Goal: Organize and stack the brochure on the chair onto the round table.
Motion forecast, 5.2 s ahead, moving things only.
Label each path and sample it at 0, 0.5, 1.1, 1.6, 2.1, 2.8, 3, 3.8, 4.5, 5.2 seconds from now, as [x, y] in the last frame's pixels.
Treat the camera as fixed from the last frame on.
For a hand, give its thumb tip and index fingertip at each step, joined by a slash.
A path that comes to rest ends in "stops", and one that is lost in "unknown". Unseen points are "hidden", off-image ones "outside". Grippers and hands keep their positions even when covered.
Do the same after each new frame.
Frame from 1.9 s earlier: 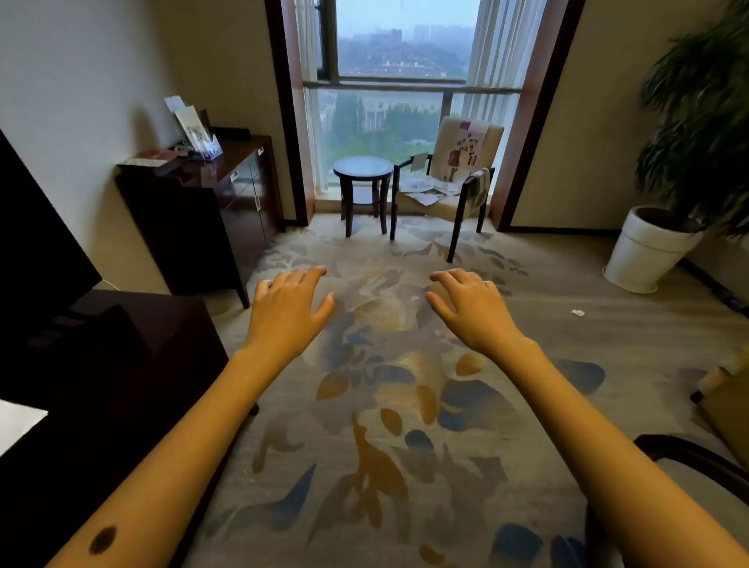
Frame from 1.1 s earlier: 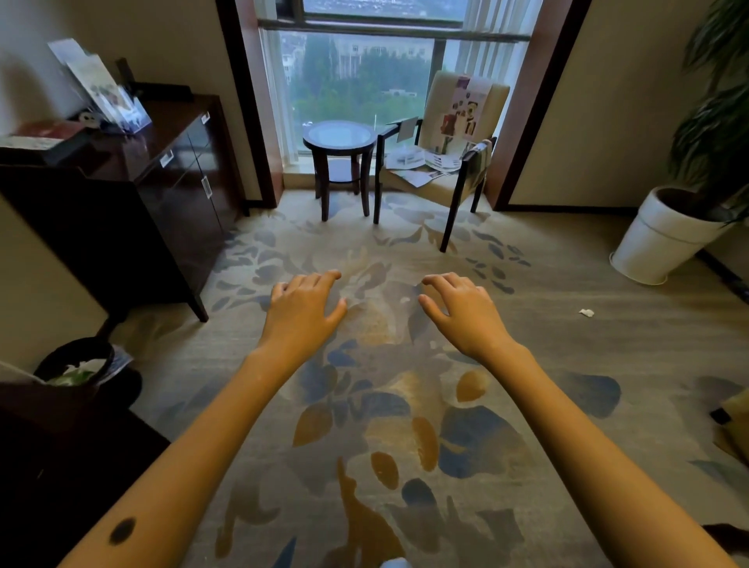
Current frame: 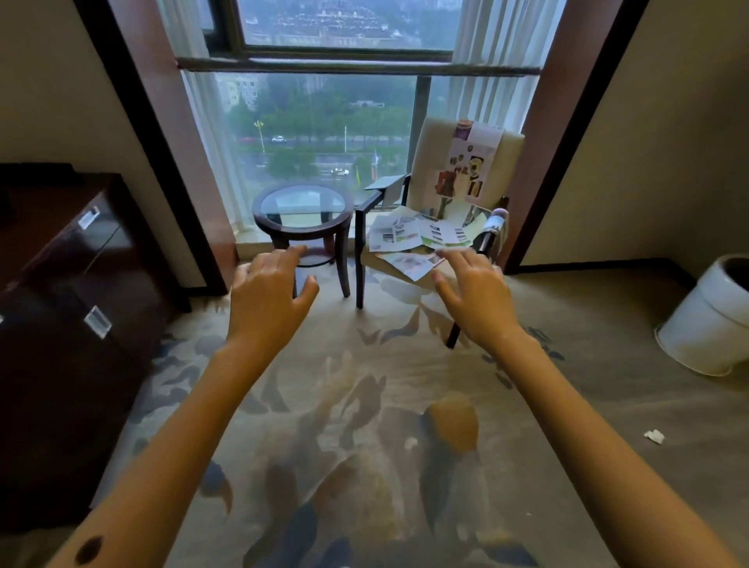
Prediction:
light blue illustrated booklet: [385, 184] [385, 184] [385, 184] [385, 184] [386, 187] [386, 166] [365, 166] [302, 198] [299, 208] [300, 212]
left hand: [310, 267]/[299, 240] [338, 163]/[334, 148] [358, 137]/[356, 131] [374, 147]/[372, 145] [375, 176]/[374, 175] [373, 157]/[378, 148] [366, 158]/[370, 150] [299, 187]/[297, 189] [311, 206]/[308, 197] [304, 208]/[295, 199]
right hand: [436, 264]/[438, 248] [412, 153]/[416, 145] [407, 132]/[410, 129] [399, 148]/[401, 149] [391, 177]/[397, 185] [390, 157]/[388, 158] [375, 147]/[369, 147] [315, 189]/[318, 195] [315, 203]/[314, 200] [315, 211]/[315, 203]

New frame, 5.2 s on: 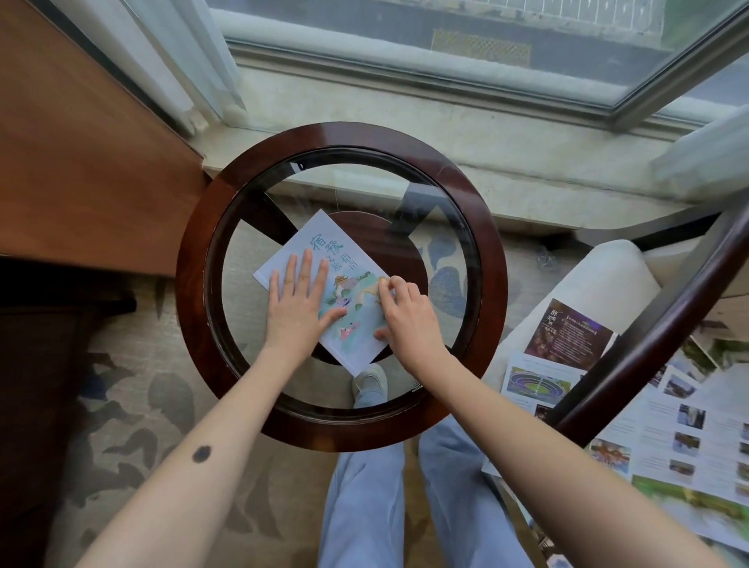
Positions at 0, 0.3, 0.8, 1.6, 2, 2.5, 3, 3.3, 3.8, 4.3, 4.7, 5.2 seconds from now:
green brochure with blossom cover: [673, 443] [673, 443] [673, 443] [673, 443] [677, 457] outside [730, 450] [707, 439] [691, 435] [692, 433] [695, 438] [679, 429]
left hand: [344, 306]/[321, 254] [363, 281]/[357, 247] [720, 318]/[727, 276] [662, 416]/[661, 391] [655, 408]/[656, 386] outside [638, 398]/[617, 374] [609, 410]/[587, 395] [586, 401]/[564, 381] [579, 393]/[563, 377] [593, 379]/[580, 368] [621, 422]/[635, 395]
right hand: [379, 329]/[385, 281] [411, 298]/[422, 253] outside [694, 529]/[702, 522] [644, 486]/[654, 474] [729, 480]/[721, 469] outside outside outside/[745, 454] [708, 427]/[700, 422] [691, 428]/[678, 421] [723, 452]/outside

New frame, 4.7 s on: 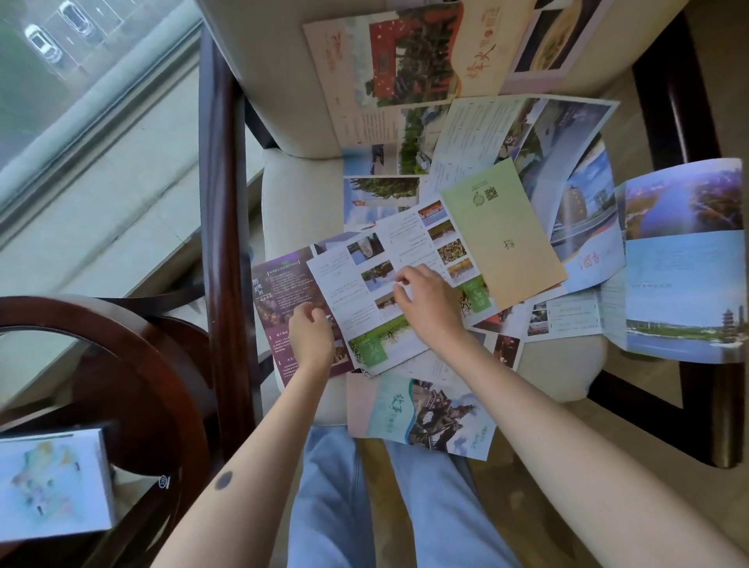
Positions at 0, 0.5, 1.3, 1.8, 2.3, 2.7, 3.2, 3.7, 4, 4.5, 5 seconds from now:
green brochure with blossom cover: [433, 267] [431, 263] [419, 267] [360, 308] [355, 305] [367, 308] [387, 276] [154, 321] outside outside outside
left hand: [313, 312]/[312, 304] [372, 315]/[368, 280] [375, 317]/[377, 289] [313, 335]/[309, 320] [341, 353]/[342, 341] [345, 351]/[350, 347] [360, 282]/[370, 228] [132, 272]/[151, 258] outside outside [37, 477]/[20, 442]
right hand: [398, 280]/[397, 276] [472, 248]/[500, 218] [445, 267]/[463, 238] [374, 292]/[376, 300] [392, 314]/[398, 289] [404, 310]/[399, 311] [420, 246]/[400, 242] [203, 213]/[197, 222] outside outside outside

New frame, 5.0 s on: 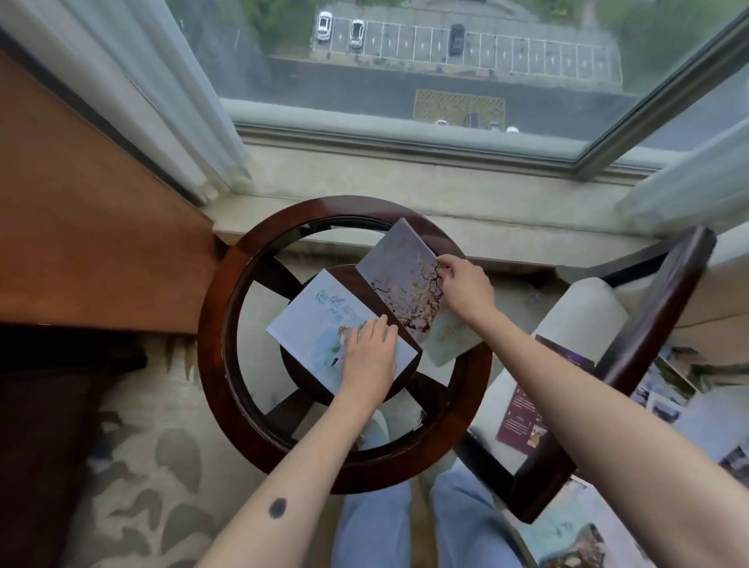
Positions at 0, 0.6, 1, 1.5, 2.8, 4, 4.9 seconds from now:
light blue illustrated booklet: [339, 338] [327, 356] [317, 351] [317, 351] [317, 351] [317, 351] hidden
green brochure with blossom cover: [415, 287] [397, 307] [395, 307] [388, 304] [362, 285] stops
teal brochure with horse statue cover: [691, 480] [691, 480] [691, 480] [691, 480] [691, 480] [678, 474] [739, 462]
left hand: [388, 348]/[393, 317] [366, 381]/[382, 341] [392, 363]/[401, 327] [421, 340]/[423, 301] [713, 446]/[709, 423] [610, 515]/[616, 492] [705, 457]/[711, 440]
right hand: [445, 265]/[431, 260] [422, 289]/[420, 266] [434, 320]/[440, 286] [435, 357]/[453, 312] outside outside outside

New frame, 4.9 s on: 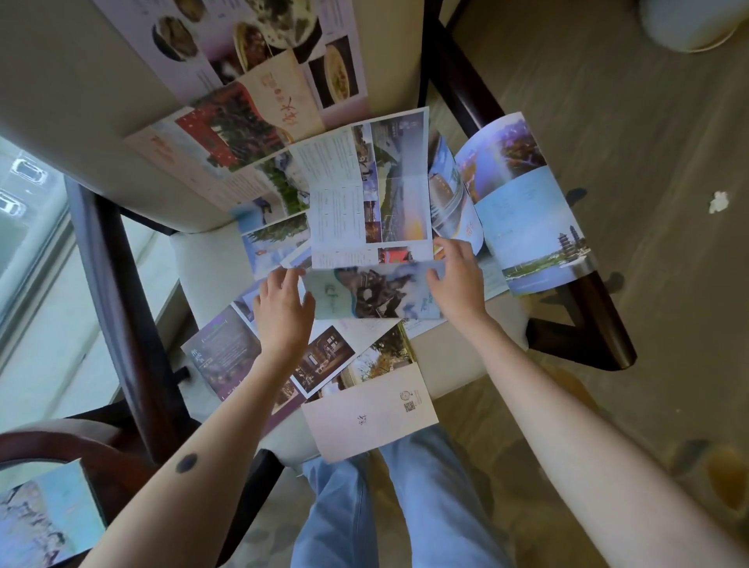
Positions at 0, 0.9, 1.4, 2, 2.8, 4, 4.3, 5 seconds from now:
teal brochure with horse statue cover: [369, 223] [370, 217] [359, 224] [349, 260] [341, 276] [305, 251] [292, 304] [127, 314]
left hand: [307, 292]/[300, 271] [325, 269]/[312, 252] [290, 270]/[283, 251] [333, 314]/[322, 272] [304, 324]/[303, 324] [269, 303]/[262, 299] [255, 298]/[251, 293] [95, 324]/[85, 304]
right hand: [432, 266]/[433, 241] [415, 252]/[431, 226] [421, 265]/[427, 232] [388, 289]/[393, 254] [403, 270]/[428, 232] [341, 246]/[338, 250] [304, 278]/[297, 279] [151, 267]/[153, 213]

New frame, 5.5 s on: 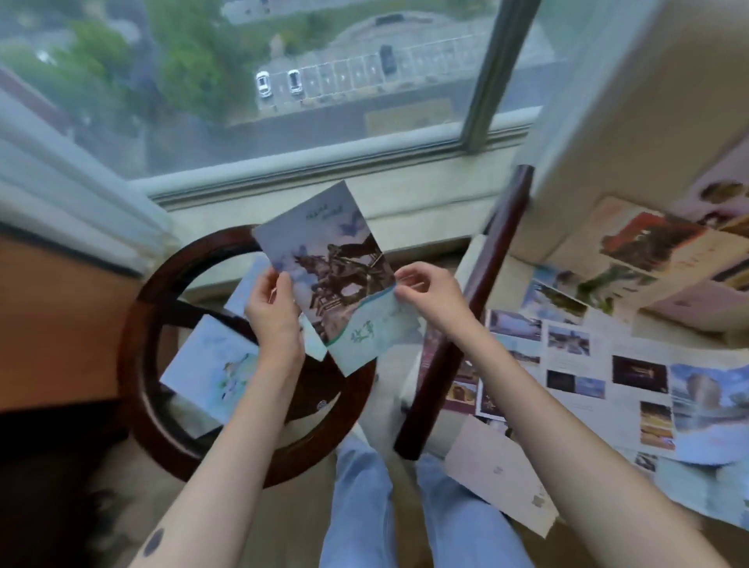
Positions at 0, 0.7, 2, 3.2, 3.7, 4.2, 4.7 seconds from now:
teal brochure with horse statue cover: [337, 275] [290, 315] [299, 303] [280, 314] stops
left hand: [285, 275]/[293, 264] [238, 333]/[235, 335] [311, 330]/[318, 302] [533, 325]/[536, 312] [511, 342]/[512, 317] [501, 325]/[499, 305] [542, 306]/[539, 305]
right hand: [396, 291]/[392, 282] [316, 294]/[310, 292] [326, 313]/[328, 300] [618, 372]/[616, 358] [619, 382]/[617, 363] [583, 343]/[576, 319] [564, 321]/[559, 303]

